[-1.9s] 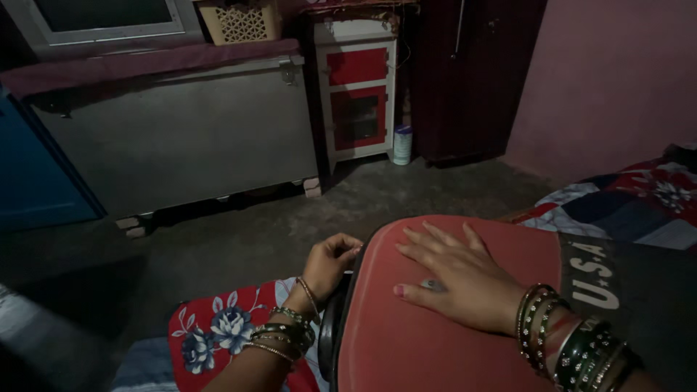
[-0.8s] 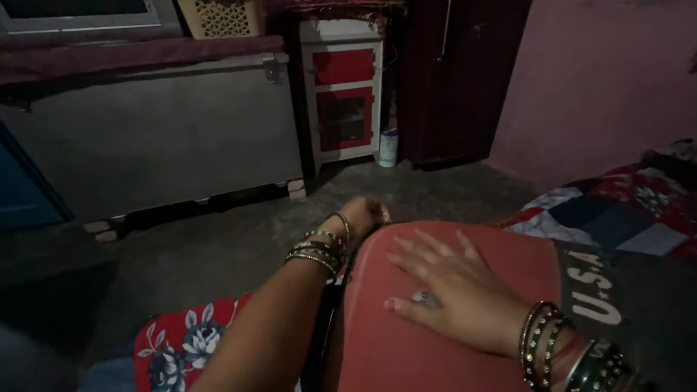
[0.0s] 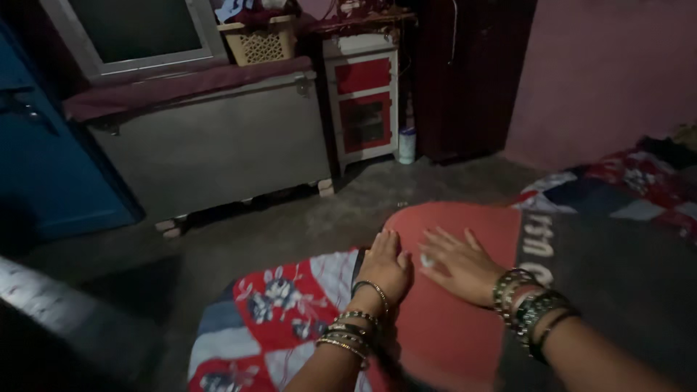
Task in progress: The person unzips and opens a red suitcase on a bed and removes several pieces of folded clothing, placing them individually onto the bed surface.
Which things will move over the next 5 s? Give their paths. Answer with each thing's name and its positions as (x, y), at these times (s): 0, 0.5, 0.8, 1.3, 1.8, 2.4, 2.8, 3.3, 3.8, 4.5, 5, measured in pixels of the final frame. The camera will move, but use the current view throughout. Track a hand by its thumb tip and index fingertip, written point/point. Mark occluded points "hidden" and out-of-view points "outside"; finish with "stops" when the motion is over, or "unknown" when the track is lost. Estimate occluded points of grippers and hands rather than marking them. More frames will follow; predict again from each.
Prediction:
red and black suitcase lid: (544, 289) (544, 289) (533, 280) (556, 224) (566, 177) (548, 137) (502, 163) (489, 203) (484, 206) (471, 214) (471, 214)
left hand: (404, 254)/(392, 234) (372, 302)/(356, 301) (356, 303)/(348, 307) (372, 256)/(358, 235) (412, 159)/(372, 99) (418, 186)/(399, 166) (411, 191)/(397, 175) (414, 215)/(407, 191) (392, 235)/(397, 203) (394, 262)/(383, 221) (569, 303)/(543, 257)
right hand: (423, 271)/(421, 243) outside/(508, 336) outside/(515, 343) (646, 310)/(638, 257) (653, 216)/(692, 153) (587, 187)/(607, 137) (549, 216)/(550, 215) (546, 217)/(549, 227) (557, 220)/(552, 233) (591, 240)/(589, 229) (567, 295)/(580, 253)

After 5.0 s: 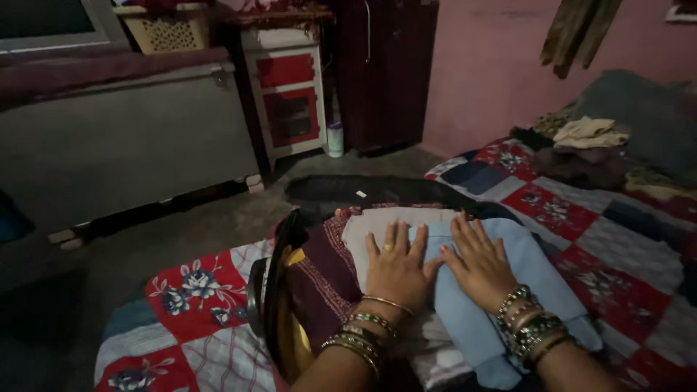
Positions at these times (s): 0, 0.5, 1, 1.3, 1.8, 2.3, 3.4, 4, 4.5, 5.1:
folded light blue jeans: (506, 289) (506, 289) (488, 250) (448, 301) (439, 318) (429, 348) stops
left hand: (439, 258)/(422, 223) (419, 310)/(401, 266) (408, 286)/(394, 285) (378, 273)/(365, 277) (394, 280)/(360, 243) (452, 296)/(426, 248) (357, 281)/(328, 251) (511, 363)/(503, 303) (437, 301)/(414, 249) (377, 315)/(323, 323)
right hand: (444, 254)/(455, 219) (450, 317)/(467, 266) (504, 276)/(522, 231) (369, 365)/(374, 318) (464, 316)/(473, 272) (463, 315)/(470, 274) (446, 261)/(471, 233) (495, 276)/(490, 264) (515, 290)/(515, 285) (505, 296)/(509, 289)

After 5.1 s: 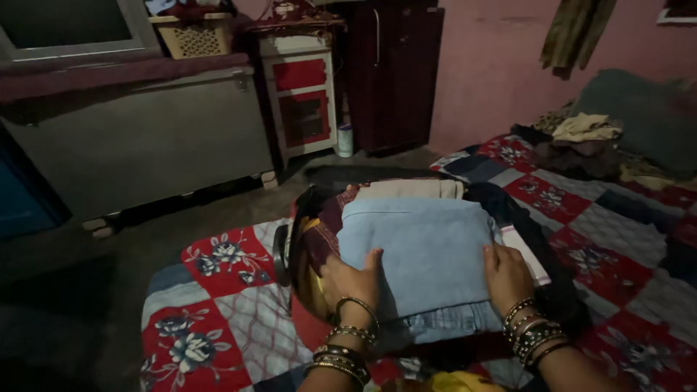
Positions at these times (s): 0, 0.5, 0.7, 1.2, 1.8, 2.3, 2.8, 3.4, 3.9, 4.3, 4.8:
folded light blue jeans: (419, 261) (435, 243) (485, 215) (629, 261) outside outside outside stops
left hand: (380, 254)/(337, 263) (410, 232)/(370, 212) (486, 217)/(443, 178) (566, 194)/(525, 174) (680, 381)/(654, 336) outside/(604, 361) outside outside outside outside (537, 263)/(527, 230)
right hand: (487, 247)/(492, 246) (484, 258)/(494, 259) (524, 251)/(505, 246) outside/(666, 273) outside outside outside outside outside outside (545, 280)/(564, 250)

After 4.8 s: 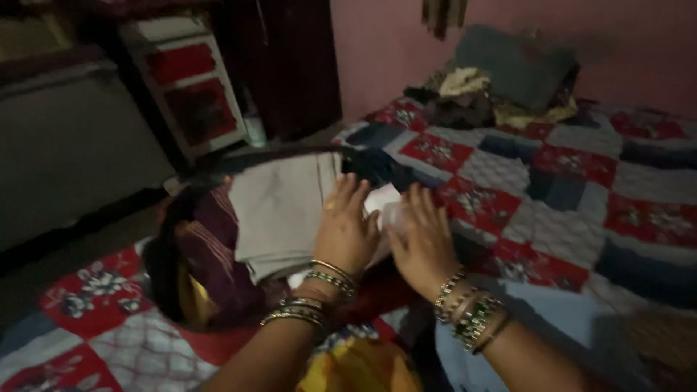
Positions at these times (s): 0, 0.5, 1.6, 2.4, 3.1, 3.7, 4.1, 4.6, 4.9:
folded grey trousers: (289, 212) (289, 212) (285, 203) (271, 207) (216, 205) (198, 233) (142, 238) stops
left hand: (376, 213)/(364, 182) (280, 217)/(268, 196) (268, 199)/(236, 193) (241, 210)/(227, 202) (188, 163)/(175, 147) (252, 253)/(249, 222) (252, 264)/(247, 232) (277, 198)/(266, 177) (218, 216)/(192, 198)
right hand: (389, 227)/(405, 194) (297, 230)/(302, 203) (303, 214)/(316, 192) (341, 191)/(352, 184) (288, 207)/(288, 205) (274, 262)/(264, 279) (259, 208)/(265, 181) (272, 222)/(264, 188) (274, 207)/(289, 181)

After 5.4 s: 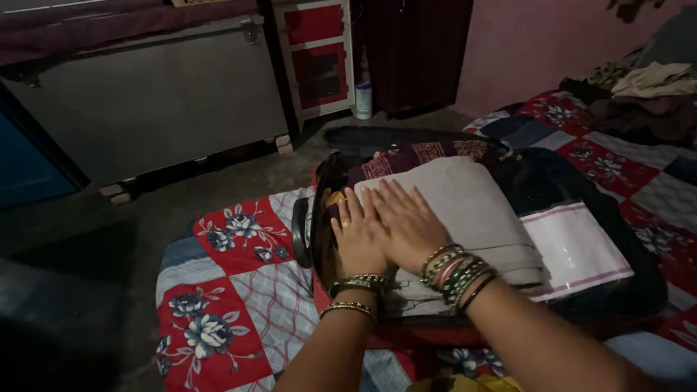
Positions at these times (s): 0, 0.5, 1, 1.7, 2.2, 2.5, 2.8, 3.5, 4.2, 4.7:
folded grey trousers: (446, 231) (446, 231) (446, 231) (446, 231) (446, 231) (451, 249) (475, 252) outside outside outside
left hand: (382, 217)/(362, 187) (393, 212)/(366, 184) (489, 200)/(467, 171) (415, 217)/(390, 186) (419, 215)/(376, 189) (411, 228)/(341, 219) (405, 224)/(364, 240) (610, 255)/(553, 188) outside outside
right hand: (367, 219)/(372, 184) (455, 197)/(478, 165) (462, 214)/(473, 171) (387, 220)/(392, 188) (443, 211)/(486, 167) (466, 228)/(511, 206) (492, 224)/(516, 232) outside outside outside

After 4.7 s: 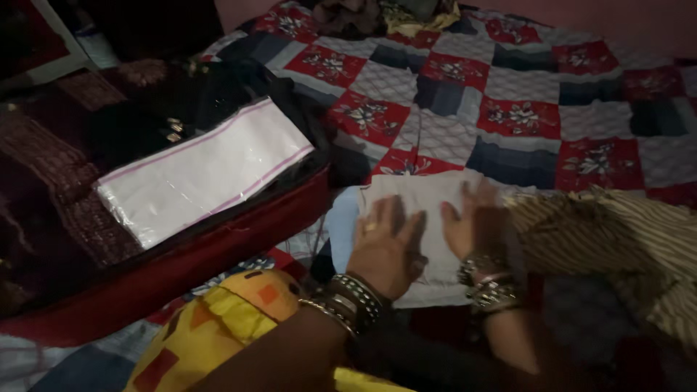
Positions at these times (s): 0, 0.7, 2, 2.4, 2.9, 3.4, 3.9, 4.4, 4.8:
white pink-striped cloth in plastic wrap: (205, 172) (205, 172) (205, 172) (205, 156) (205, 148) (156, 125) (125, 127) (191, 127) (363, 136)
left hand: (419, 268)/(419, 212) (393, 250)/(386, 225) (97, 211)/(78, 210) (117, 190)/(111, 199) (127, 176)/(124, 173) outside/(6, 124) outside (10, 118)/(20, 116) (279, 141)/(271, 127)
right hand: (447, 211)/(471, 186) (427, 197)/(445, 172) (149, 197)/(132, 156) (148, 191)/(130, 154) (177, 170)/(185, 135) (195, 130)/(213, 115) (207, 131)/(207, 135) (272, 116)/(281, 107) (429, 117)/(439, 107)

